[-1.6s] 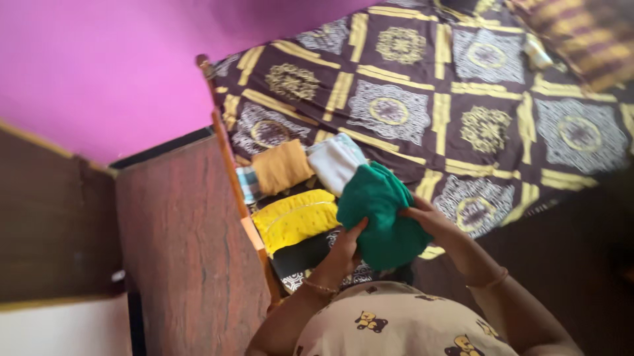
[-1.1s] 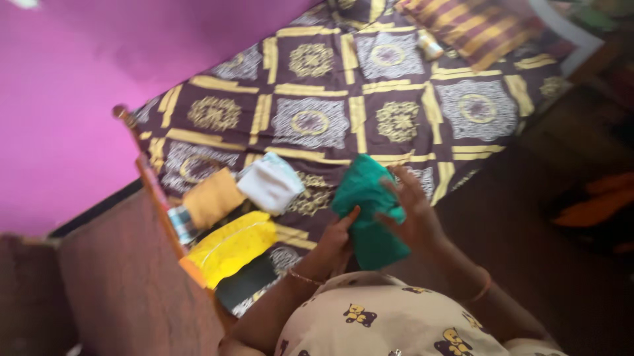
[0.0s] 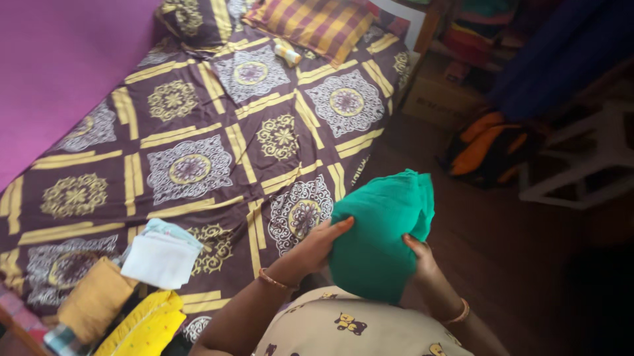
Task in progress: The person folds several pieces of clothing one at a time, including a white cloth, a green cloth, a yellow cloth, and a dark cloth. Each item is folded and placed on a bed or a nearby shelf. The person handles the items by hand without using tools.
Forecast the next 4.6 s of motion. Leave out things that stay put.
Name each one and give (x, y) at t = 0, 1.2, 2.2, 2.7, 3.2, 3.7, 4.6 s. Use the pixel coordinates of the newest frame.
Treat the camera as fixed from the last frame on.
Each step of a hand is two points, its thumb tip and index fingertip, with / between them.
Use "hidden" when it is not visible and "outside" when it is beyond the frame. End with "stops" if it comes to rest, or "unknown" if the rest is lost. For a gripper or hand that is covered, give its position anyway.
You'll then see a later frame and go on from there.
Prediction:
green cloth: (380, 234) (421, 192) (488, 233) (493, 183) (465, 112) (499, 106) (598, 24)
left hand: (347, 221)/(362, 217) (374, 150)/(388, 154) (493, 204)/(500, 205) (465, 150)/(464, 142) (484, 113)/(494, 103) (481, 110)/(494, 102) (510, 11)/(516, 6)
right hand: (406, 233)/(388, 222) (481, 212)/(449, 201) (491, 220)/(494, 202) (519, 181)/(518, 178) (493, 140)/(526, 104) (532, 88)/(534, 79) outside

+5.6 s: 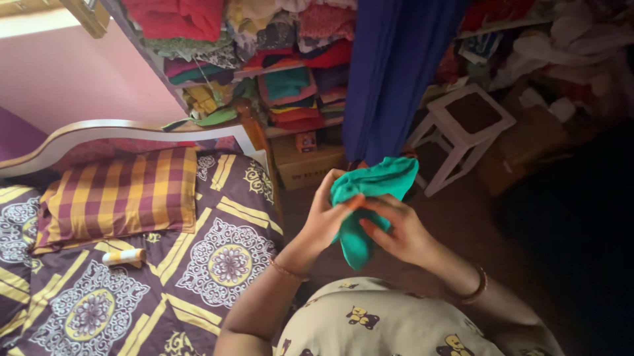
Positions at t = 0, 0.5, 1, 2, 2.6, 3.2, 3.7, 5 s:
green cloth: (369, 198) (349, 225) (360, 187) (377, 251) (374, 246) (324, 223) (303, 180) (348, 20)
left hand: (363, 194)/(357, 182) (318, 182)/(327, 179) (322, 203)/(341, 197) (372, 242)/(373, 224) (347, 243)/(363, 227) (320, 219)/(334, 211) (270, 161)/(295, 166) (246, 132)/(255, 130)
right hand: (367, 223)/(360, 202) (373, 219)/(360, 195) (356, 226)/(354, 204) (379, 233)/(371, 228) (376, 299)/(358, 253) (339, 265)/(320, 231) (321, 152)/(302, 166) (345, 18)/(349, 11)

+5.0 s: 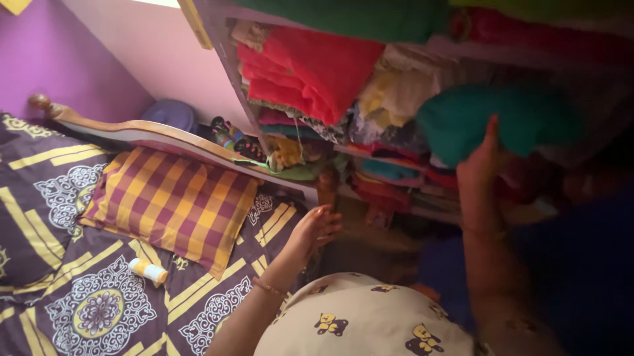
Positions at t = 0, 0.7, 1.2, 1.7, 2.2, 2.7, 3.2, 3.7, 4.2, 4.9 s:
left hand: (319, 212)/(330, 207) (301, 227)/(312, 221) (311, 262)/(321, 258) (298, 303)/(308, 293) outside outside outside outside outside unknown
right hand: (494, 120)/(499, 109) (412, 88)/(421, 74) (393, 138)/(396, 120) (372, 161)/(372, 142) (277, 256)/(268, 234) outside outside outside outside outside

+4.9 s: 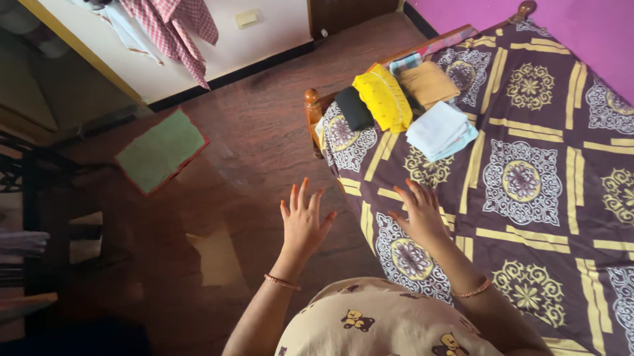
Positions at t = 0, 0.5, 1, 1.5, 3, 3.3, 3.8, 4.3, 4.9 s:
mustard yellow cloth: (427, 84) (427, 84) (427, 84) (427, 84) (427, 84) (427, 84) (426, 76) (438, 54) outside
left hand: (333, 215)/(320, 190) (305, 176)/(288, 153) (321, 131)/(308, 107) (327, 102)/(318, 80) (358, 60)/(362, 41) (360, 68)/(365, 53) (355, 68)/(358, 55) (360, 58)/(365, 47) outside/(382, 1)
right hand: (391, 214)/(398, 188) (376, 178)/(385, 153) (380, 142)/(388, 118) (378, 130)/(389, 109) (393, 89)/(410, 81) (419, 84)/(434, 88) (429, 78)/(434, 85) (430, 59)/(440, 58) (350, 32)/(361, 11)

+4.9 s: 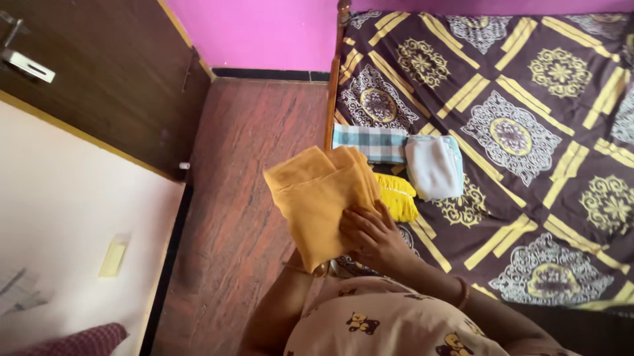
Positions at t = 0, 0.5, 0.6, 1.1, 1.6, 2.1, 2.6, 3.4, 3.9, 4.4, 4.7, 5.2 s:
mustard yellow cloth: (323, 201) (355, 247) (357, 253) (427, 304) outside outside outside outside outside outside outside outside
left hand: (313, 197)/(332, 182) (345, 237)/(374, 229) (350, 241)/(381, 234) (427, 276)/(457, 280) (507, 307)/(556, 328) outside outside outside outside outside outside outside
right hand: (349, 251)/(343, 226) (333, 305)/(341, 253) (346, 298)/(363, 246) (462, 341)/(444, 314) outside outside outside outside outside outside outside outside

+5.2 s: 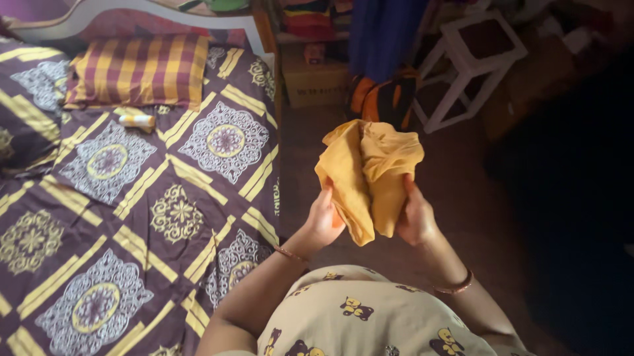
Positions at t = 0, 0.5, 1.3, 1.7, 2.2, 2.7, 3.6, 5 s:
mustard yellow cloth: (369, 178) (345, 128) (355, 123) (347, 79) (338, 45) (314, 12) outside outside
left hand: (328, 181)/(353, 175) (322, 122)/(344, 127) (305, 117)/(322, 123) (292, 70)/(310, 77) (305, 32)/(321, 42) (294, 25)/(311, 28) outside outside
right hand: (408, 179)/(385, 174) (367, 128)/(360, 122) (379, 93)/(386, 94) (388, 58)/(388, 63) (361, 38)/(369, 54) (303, 55)/(299, 31) outside outside

